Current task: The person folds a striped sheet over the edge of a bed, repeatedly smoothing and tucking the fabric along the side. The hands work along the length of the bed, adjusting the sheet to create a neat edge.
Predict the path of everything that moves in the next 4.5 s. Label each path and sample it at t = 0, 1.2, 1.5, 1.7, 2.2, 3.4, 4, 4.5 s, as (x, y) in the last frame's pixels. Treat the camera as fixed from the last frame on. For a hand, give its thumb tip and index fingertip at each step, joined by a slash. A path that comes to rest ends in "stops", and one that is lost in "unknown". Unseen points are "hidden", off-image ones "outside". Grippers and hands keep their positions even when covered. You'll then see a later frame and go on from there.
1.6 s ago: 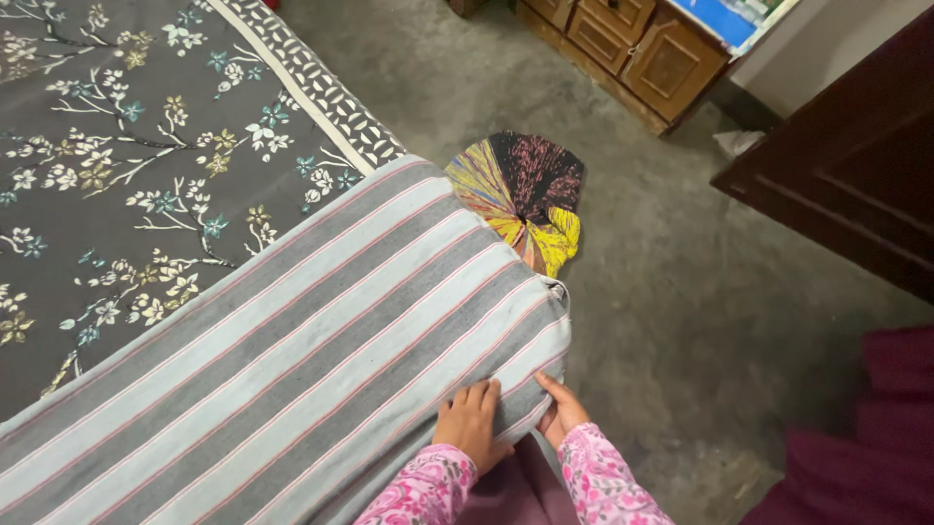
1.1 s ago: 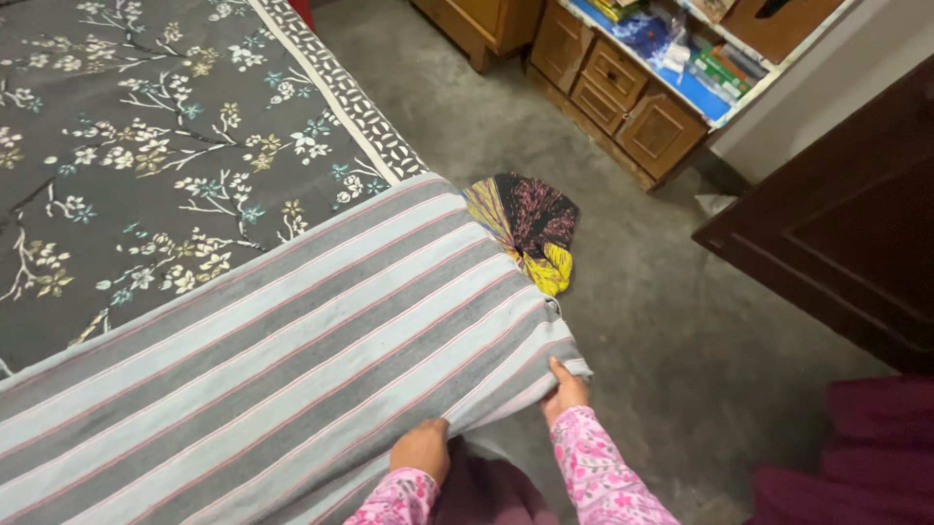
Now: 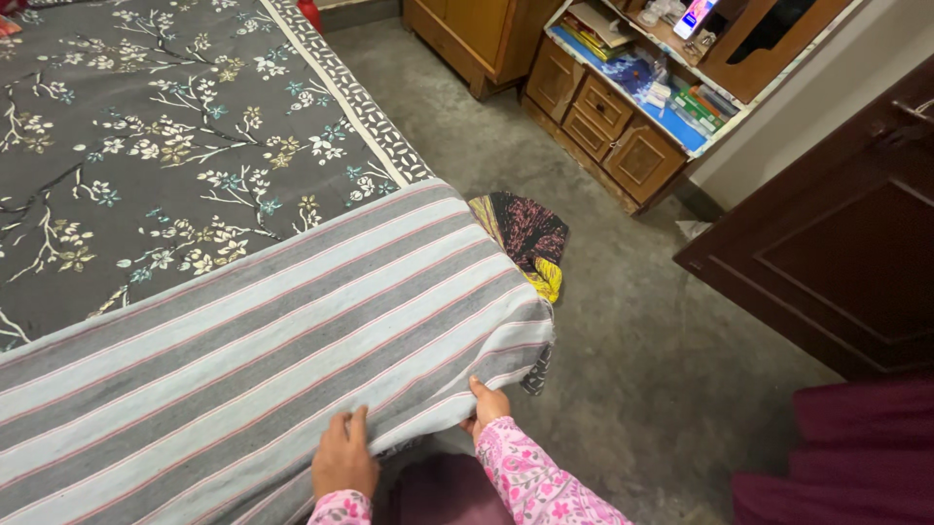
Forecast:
grey striped sheet: (270, 365) (161, 428) (139, 454) (116, 482) (77, 495) outside outside outside
left hand: (361, 452)/(362, 409) (305, 524)/(300, 496) outside/(314, 507) outside/(303, 519) outside outside outside outside
right hand: (474, 376)/(471, 380) (380, 445)/(380, 452) (334, 487)/(338, 495) (348, 480)/(348, 478) (362, 462)/(357, 463) outside outside outside

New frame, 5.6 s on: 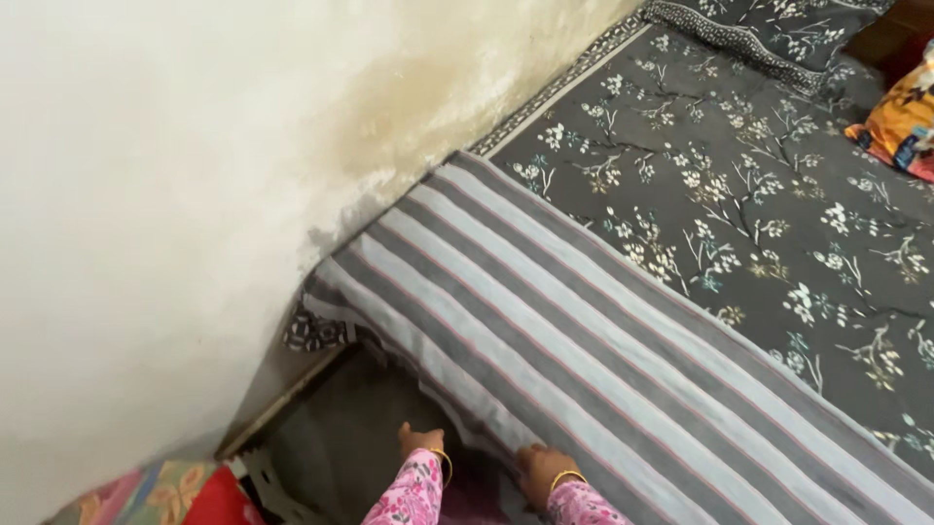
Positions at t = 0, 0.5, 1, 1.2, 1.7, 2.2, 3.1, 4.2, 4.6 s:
grey striped sheet: (598, 365) (556, 311) (556, 311) (556, 311) (556, 311) (553, 321) (555, 316) (551, 300) (551, 309)
left hand: (442, 431)/(403, 423) (438, 277)/(431, 248) (436, 230)/(441, 206) (433, 228)/(442, 209) (418, 227)/(432, 217) (422, 235)/(437, 223) (430, 230)/(435, 226) (408, 215)/(417, 215) (402, 220)/(403, 226)
right hand: (523, 477)/(521, 465) (478, 298)/(478, 290) (462, 248)/(464, 242) (457, 241)/(462, 235) (453, 255)/(461, 247) (459, 268)/(466, 259) (462, 256)/(464, 256) (428, 245)/(442, 235) (436, 244)/(436, 245)

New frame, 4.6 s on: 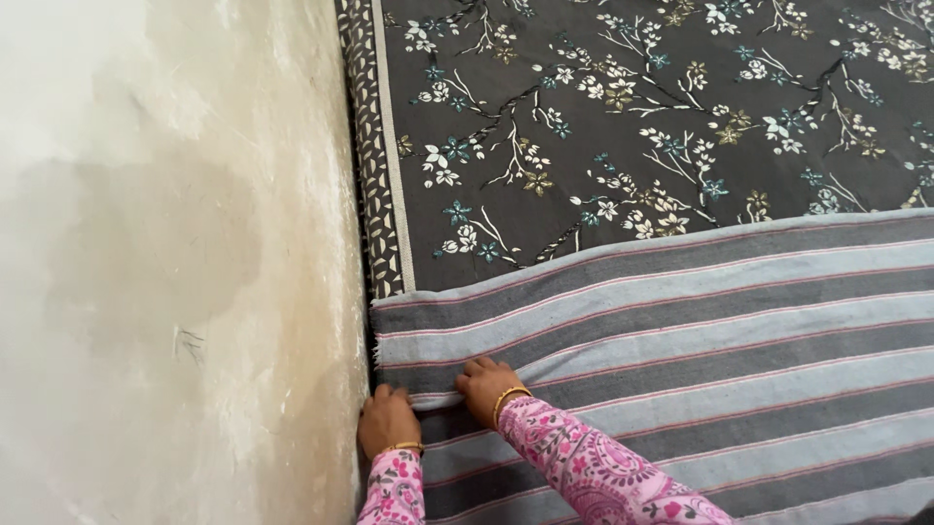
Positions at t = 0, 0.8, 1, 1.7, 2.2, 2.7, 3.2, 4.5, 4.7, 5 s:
grey striped sheet: (671, 365) (690, 344) (694, 345) (719, 347) (699, 350) (698, 346) (771, 356) (844, 319) (846, 316) (868, 309)
left hand: (401, 403)/(405, 402) (541, 384)/(544, 382) (536, 383)/(545, 377) (519, 381)/(525, 374) (503, 378)/(507, 372) (501, 372)/(506, 369) (511, 388)/(513, 368) (645, 342)/(641, 341) (648, 351)/(644, 350) (687, 347)/(681, 332)
right hand: (468, 392)/(464, 389) (616, 351)/(609, 331) (615, 342)/(612, 333) (632, 355)/(629, 351) (583, 366)/(574, 351) (592, 366)/(582, 346) (683, 387)/(685, 352) (732, 342)/(719, 335) (739, 347)/(724, 337) (761, 339)/(752, 320)

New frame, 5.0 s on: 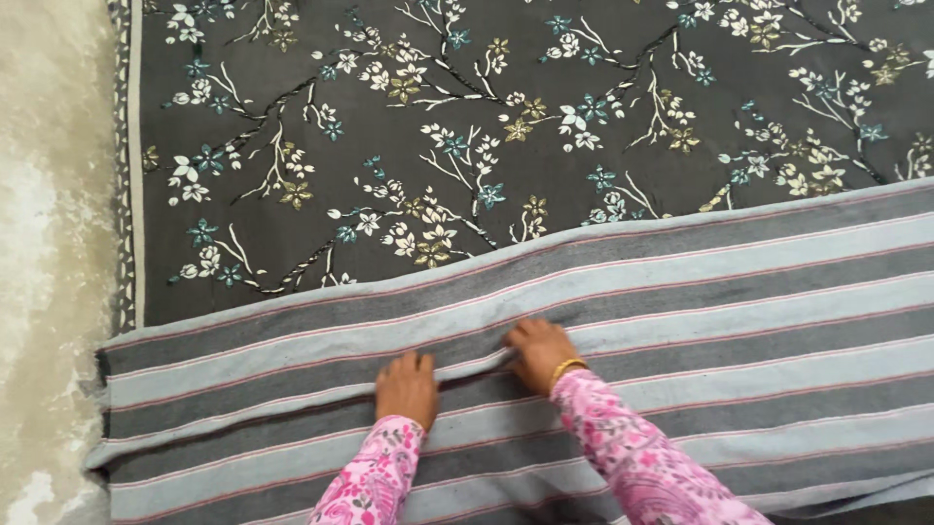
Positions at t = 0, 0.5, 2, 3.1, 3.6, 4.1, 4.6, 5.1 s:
grey striped sheet: (591, 343) (565, 349) (621, 344) (626, 364) (640, 380) (630, 379) (660, 360) (662, 354)
left hand: (429, 379)/(428, 362) (494, 356)/(496, 351) (581, 365)/(586, 350) (624, 473)/(602, 399) (637, 475)/(596, 398) (578, 431)/(556, 394) (681, 353)/(671, 337) (681, 328)/(677, 326)
right hand: (517, 366)/(510, 346) (587, 341)/(585, 330) (670, 327)/(666, 325) (688, 415)/(718, 353) (732, 433)/(719, 361) (717, 436)/(702, 367) (746, 324)/(737, 295) (748, 322)/(746, 314)

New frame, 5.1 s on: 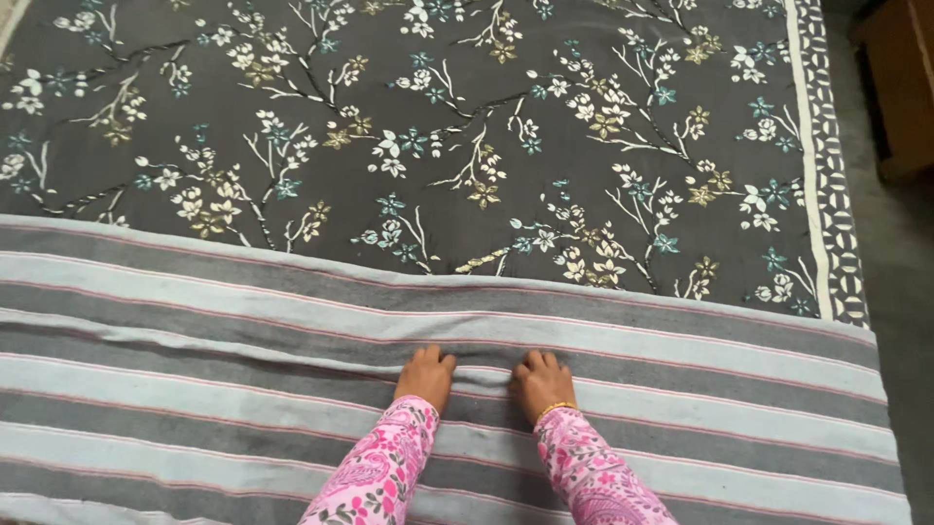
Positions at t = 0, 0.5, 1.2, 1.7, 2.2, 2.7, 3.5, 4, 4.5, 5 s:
grey striped sheet: (409, 386) (391, 384) (421, 393) (422, 391) (414, 396) (414, 396) (527, 404) (525, 416) (532, 406) (570, 420)
left hand: (447, 369)/(448, 368) (450, 382)/(448, 374) (532, 397)/(532, 394) (523, 407)/(526, 399) (542, 444)/(567, 423) (621, 506)/(650, 470) (679, 460)/(695, 437) (684, 458)/(691, 441) (680, 448)/(676, 438) (781, 453)/(771, 449)
right hand: (516, 385)/(519, 377) (523, 391)/(526, 386) (606, 400)/(602, 383) (606, 406)/(607, 395) (635, 476)/(651, 444) (736, 512)/(753, 484) (751, 441)/(745, 406) (745, 433)/(742, 429) (765, 450)/(760, 434) (855, 448)/(848, 422)

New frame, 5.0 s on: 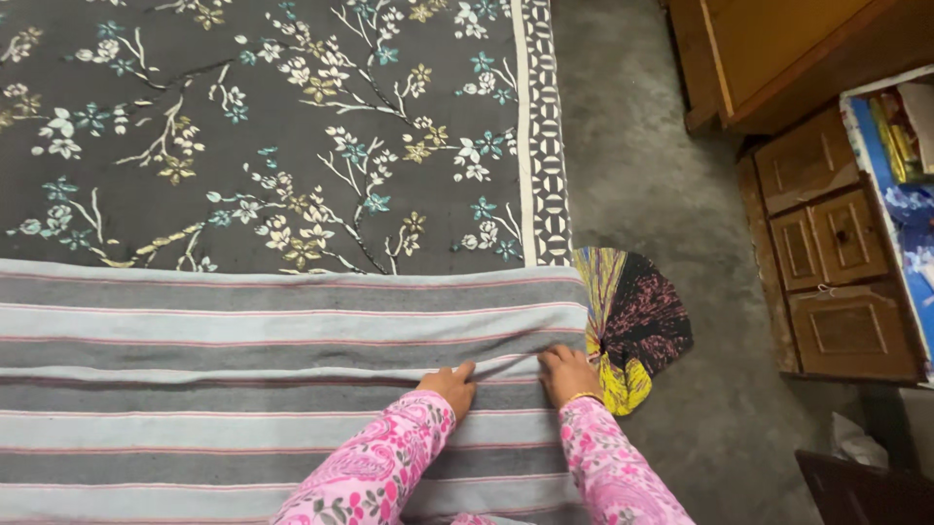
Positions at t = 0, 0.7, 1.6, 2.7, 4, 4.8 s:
grey striped sheet: (285, 394) (300, 391) (334, 385) (331, 397) (302, 406) (266, 405)
left hand: (465, 394)/(466, 392) (469, 398)/(471, 393) (490, 404)/(505, 381) (484, 436)/(483, 422) (467, 439)/(467, 436) (392, 449)/(397, 444)
right hand: (543, 379)/(540, 357) (558, 385)/(561, 378) (604, 361)/(607, 356) (598, 432)/(595, 427) (628, 465)/(629, 452) (520, 472)/(510, 436)

